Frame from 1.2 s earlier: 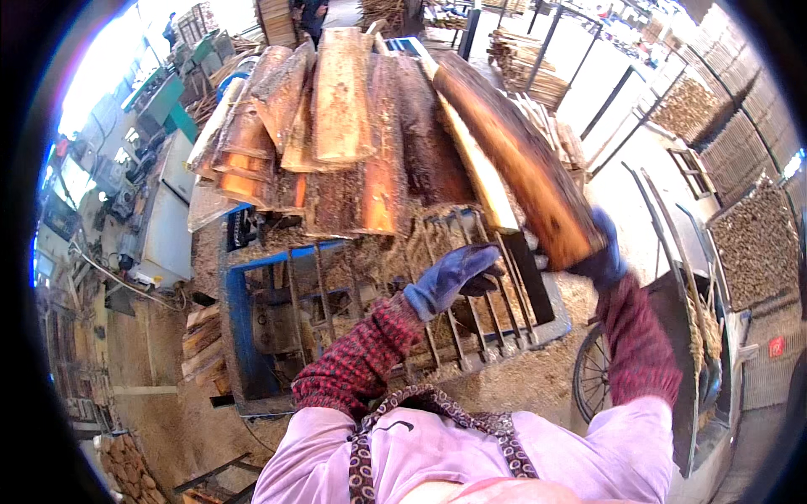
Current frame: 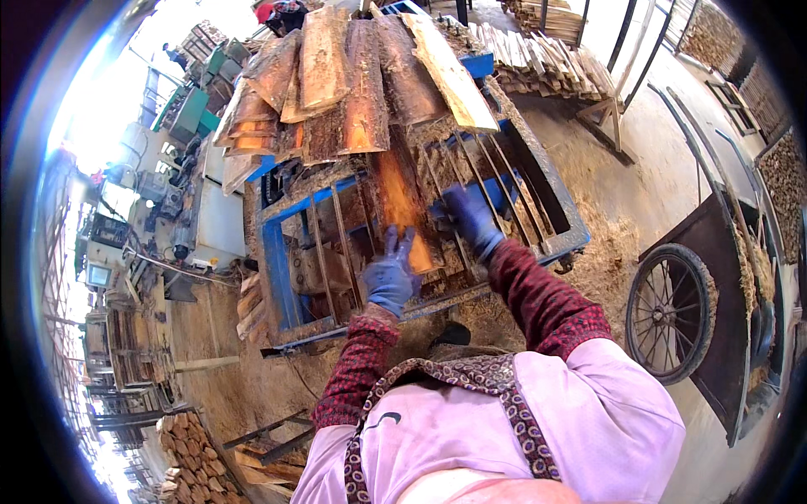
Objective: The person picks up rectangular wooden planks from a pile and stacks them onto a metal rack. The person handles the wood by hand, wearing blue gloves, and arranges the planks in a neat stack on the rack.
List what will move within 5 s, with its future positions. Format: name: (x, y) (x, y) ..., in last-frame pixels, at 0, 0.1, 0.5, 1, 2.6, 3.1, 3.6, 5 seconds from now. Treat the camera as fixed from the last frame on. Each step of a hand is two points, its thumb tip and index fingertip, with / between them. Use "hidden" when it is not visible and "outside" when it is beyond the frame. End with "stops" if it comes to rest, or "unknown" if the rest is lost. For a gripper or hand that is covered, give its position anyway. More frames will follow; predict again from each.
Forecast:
dark wooden slab with orange patch: (398, 202) (401, 192) (391, 161) hidden hidden hidden hidden hidden
long pale wooden slab with bark back: (450, 73) (450, 73) (467, 68) (526, 213) (415, 128) hidden hidden hidden
dark brown bark-covered slab: (406, 73) (406, 73) (406, 73) (406, 73) (440, 94) (524, 214) (419, 205) hidden
wide pale slab with orange and bark back: hidden hidden hidden (427, 50) (427, 50) (427, 50) (427, 50) (471, 210)
left hand: (415, 272)/(412, 233) (420, 264)/(415, 222) (449, 180)/(452, 149) (518, 261)/(520, 253) (420, 175)/(428, 161) (437, 166)/(434, 155) (459, 298)/(429, 255) (474, 237)/(481, 233)
right hand: (455, 189)/(447, 188) (499, 144)/(478, 148) (504, 140)/(506, 133) (540, 276)/(542, 260) (488, 141)/(491, 147) (582, 306)/(580, 308) (456, 247)/(451, 262) (506, 250)/(510, 226)

